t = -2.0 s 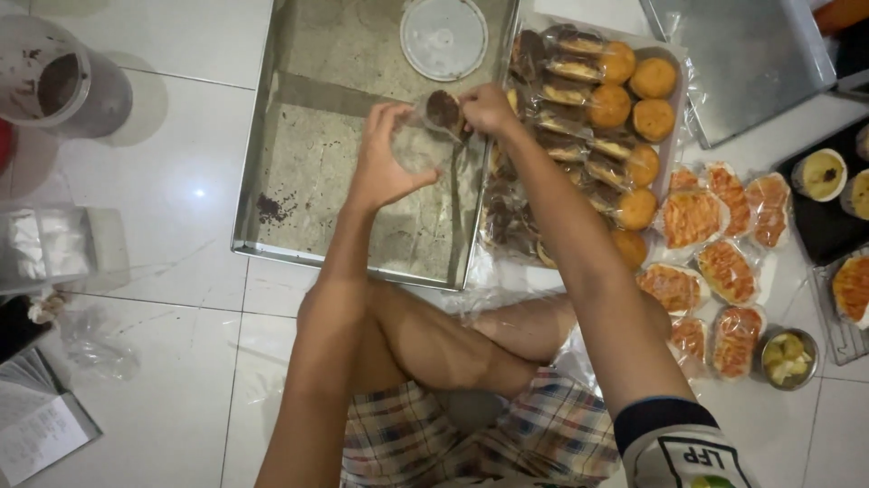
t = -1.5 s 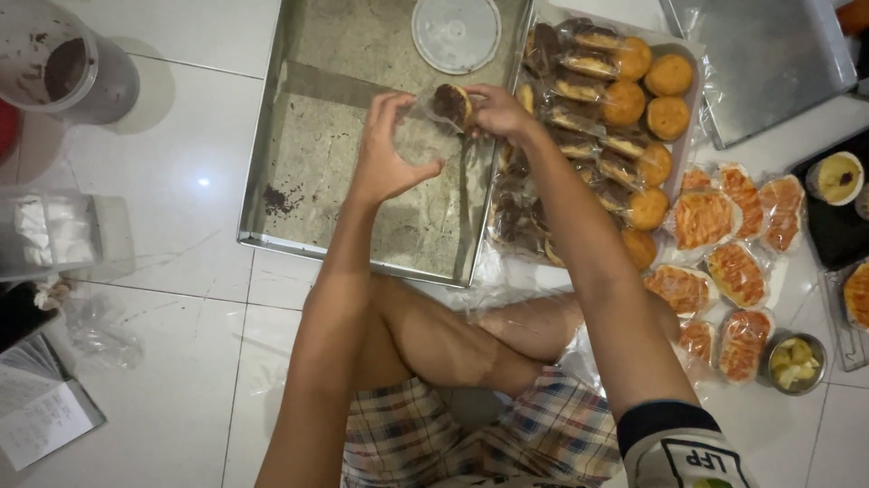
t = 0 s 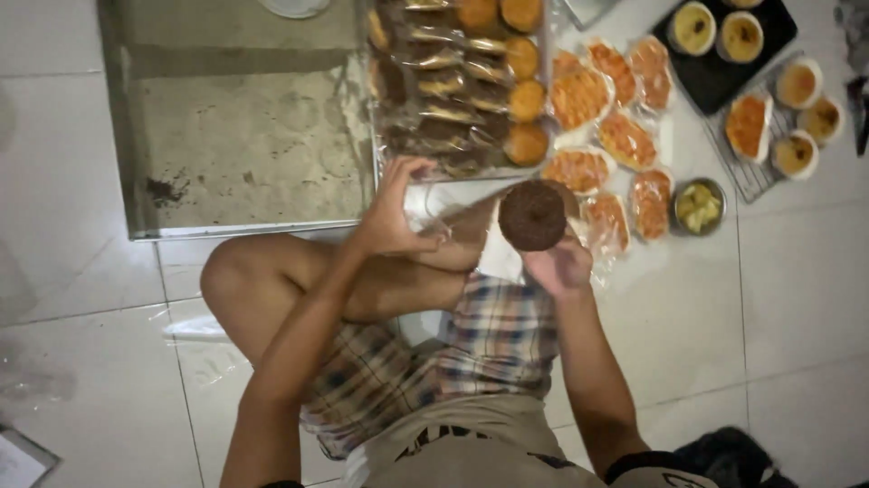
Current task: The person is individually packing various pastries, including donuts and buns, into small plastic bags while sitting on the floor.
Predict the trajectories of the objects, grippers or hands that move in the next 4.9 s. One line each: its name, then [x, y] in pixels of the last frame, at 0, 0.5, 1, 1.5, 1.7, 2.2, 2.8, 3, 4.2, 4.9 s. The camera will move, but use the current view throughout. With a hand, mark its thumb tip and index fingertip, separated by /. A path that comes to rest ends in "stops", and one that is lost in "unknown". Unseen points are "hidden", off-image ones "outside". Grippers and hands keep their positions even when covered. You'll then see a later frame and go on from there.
chocolate-topped donut: [532, 217] [519, 236] [502, 221] [479, 248] [475, 254] [478, 261] [472, 226] [472, 223] [477, 225] [504, 237]
small clear plastic bag: [437, 206] [462, 245] [458, 247] [461, 250] [461, 259] [465, 271] [467, 248] [467, 244] [472, 241] [503, 228]
left hand: [442, 243]/[434, 162] [468, 279]/[467, 201] [455, 278]/[465, 206] [457, 283]/[470, 211] [472, 296]/[472, 216] [456, 234]/[467, 237] [443, 214]/[450, 207] [443, 217]/[450, 204] [441, 200]/[439, 193] [475, 200]/[450, 153]
right hand: [552, 241]/[548, 201] [532, 267]/[534, 214] [503, 248]/[527, 204] [486, 269]/[498, 226] [485, 277]/[488, 235] [490, 278]/[486, 233] [505, 236]/[501, 209] [517, 235]/[499, 209] [524, 229]/[524, 225] [555, 241]/[559, 236]

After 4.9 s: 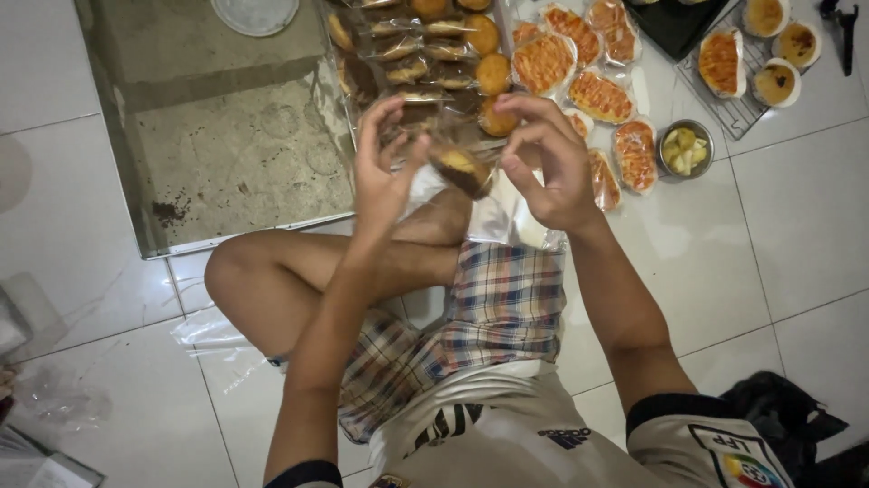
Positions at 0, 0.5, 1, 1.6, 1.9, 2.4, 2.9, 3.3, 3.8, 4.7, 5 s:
chocolate-topped donut: [462, 169] [452, 171] [525, 217] [534, 226] [533, 225] [528, 224] [536, 223] stops
small clear plastic bag: [459, 160] [455, 160] [525, 209] [536, 212] [536, 212] [531, 212] [539, 211] [539, 217] stops
left hand: [431, 141]/[403, 104] [477, 190]/[446, 144] [534, 230]/[526, 194] [524, 195]/[521, 191] [514, 198]/[517, 192] [501, 205]/[500, 200] [546, 182]/[538, 173] [565, 186]/[559, 178] [571, 183]/[569, 180] stops
right hand: [502, 156]/[508, 154] [455, 174]/[459, 153] [560, 199]/[554, 187] [561, 210]/[569, 200] [572, 206]/[575, 199] [566, 207]/[564, 205] [553, 191]/[554, 184] [564, 190]/[560, 180] [571, 185]/[567, 182] stops

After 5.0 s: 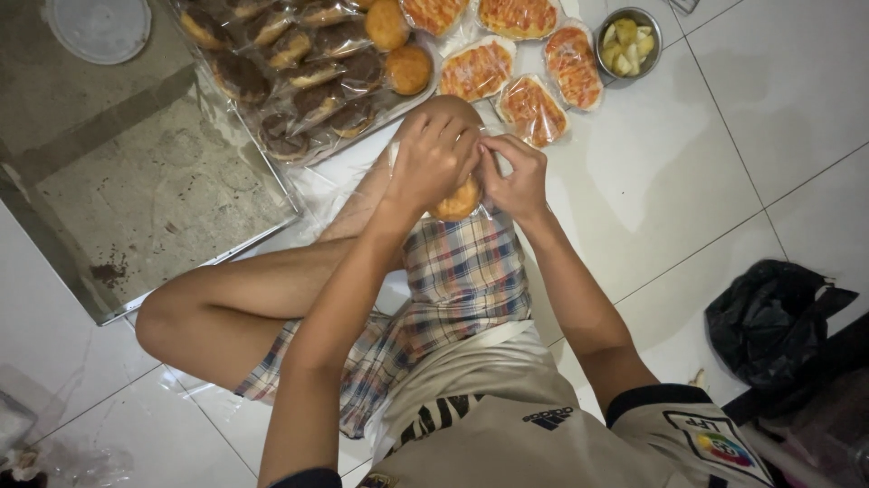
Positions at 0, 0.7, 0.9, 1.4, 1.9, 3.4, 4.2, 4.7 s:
left hand: [479, 140]/[471, 139] [284, 127]/[282, 123] [357, 153]/[344, 121] [435, 164]/[436, 158] [420, 165]/[422, 154] [434, 166]/[433, 154] [424, 177]/[431, 173] [416, 178]/[420, 189]
right hand: [480, 145]/[473, 144] [498, 147]/[490, 142] [495, 147]/[493, 136] [485, 158]/[484, 150] [486, 162]/[484, 153] [491, 165]/[488, 148] [496, 169]/[486, 171] [499, 170]/[487, 180]

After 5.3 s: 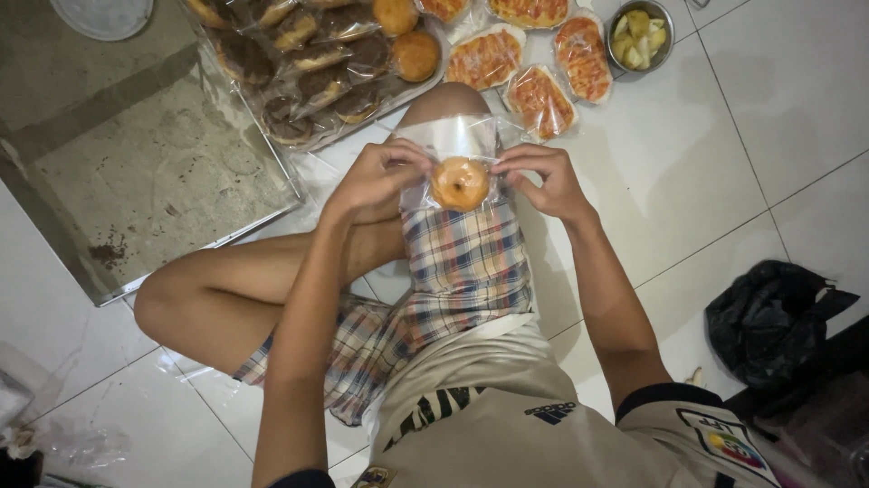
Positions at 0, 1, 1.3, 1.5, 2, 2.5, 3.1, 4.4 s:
chocolate-topped donut: [459, 183] [459, 182] [458, 181] [460, 182] [460, 181] [450, 185] [359, 155] [356, 155]
small clear plastic bag: [459, 178] [459, 176] [458, 175] [460, 176] [462, 175] [449, 181] [339, 162] [338, 163]
left hand: [425, 170]/[434, 167] [427, 170]/[423, 143] [426, 168]/[426, 142] [431, 152]/[438, 147] [427, 152]/[430, 147] [426, 162]/[430, 155] [287, 160]/[288, 187] [291, 162]/[289, 157]
right hand: [505, 171]/[494, 172] [495, 183]/[501, 149] [498, 179]/[503, 142] [494, 180]/[495, 142] [503, 160]/[506, 130] [478, 168]/[475, 152] [365, 156]/[362, 126] [367, 156]/[363, 122]

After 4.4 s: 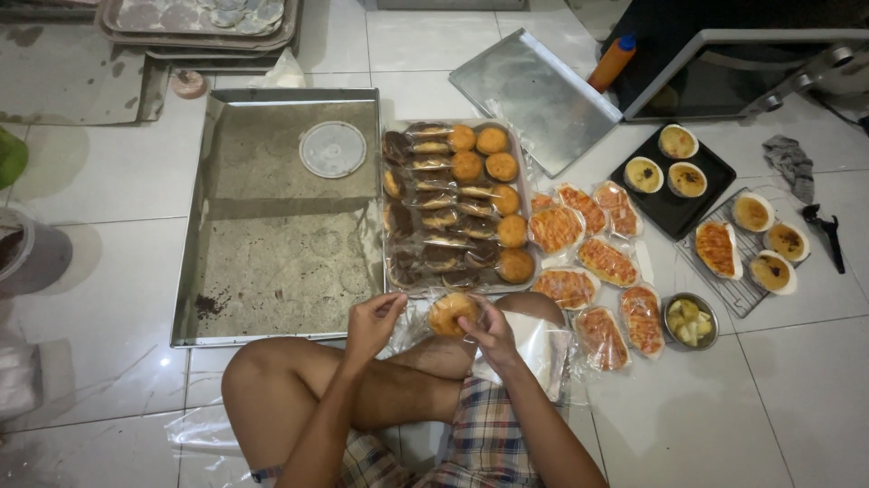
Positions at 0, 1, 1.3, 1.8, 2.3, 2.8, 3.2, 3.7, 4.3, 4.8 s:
left hand: [406, 300]/[405, 296] [396, 302]/[400, 294] [397, 297]/[398, 292] [388, 300]/[393, 285] [395, 303]/[393, 288] [407, 305]/[397, 292] [390, 301]/[390, 282] stops

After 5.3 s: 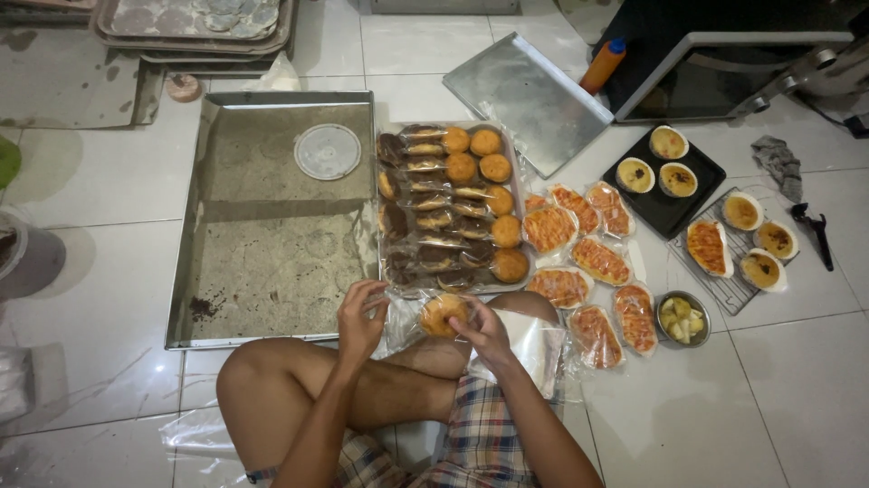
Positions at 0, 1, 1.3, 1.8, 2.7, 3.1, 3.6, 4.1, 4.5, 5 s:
chocolate-topped donut: [443, 314] [398, 294] [394, 279] [395, 269] [388, 273] [373, 311] [361, 298] [346, 288] [345, 287] [361, 285]
small clear plastic bag: [426, 314] [401, 297] [396, 278] [395, 274] [382, 274] [370, 308] [357, 297] [347, 286] [345, 284] [359, 286]
left hand: [386, 301]/[387, 283] [413, 311]/[386, 280] [392, 276]/[388, 261] [388, 261]/[388, 241] [350, 285]/[350, 272] [377, 309]/[364, 282] [364, 296]/[339, 267] [351, 286]/[321, 263] [349, 287]/[318, 264] [365, 295]/[344, 273]
right hand: [449, 323]/[454, 298] [421, 328]/[424, 297] [420, 291]/[430, 258] [394, 281]/[407, 244] [390, 271]/[399, 252] [383, 294]/[388, 290] [376, 305]/[378, 284] [375, 302]/[372, 300] [377, 302]/[374, 300] [374, 303]/[375, 290]

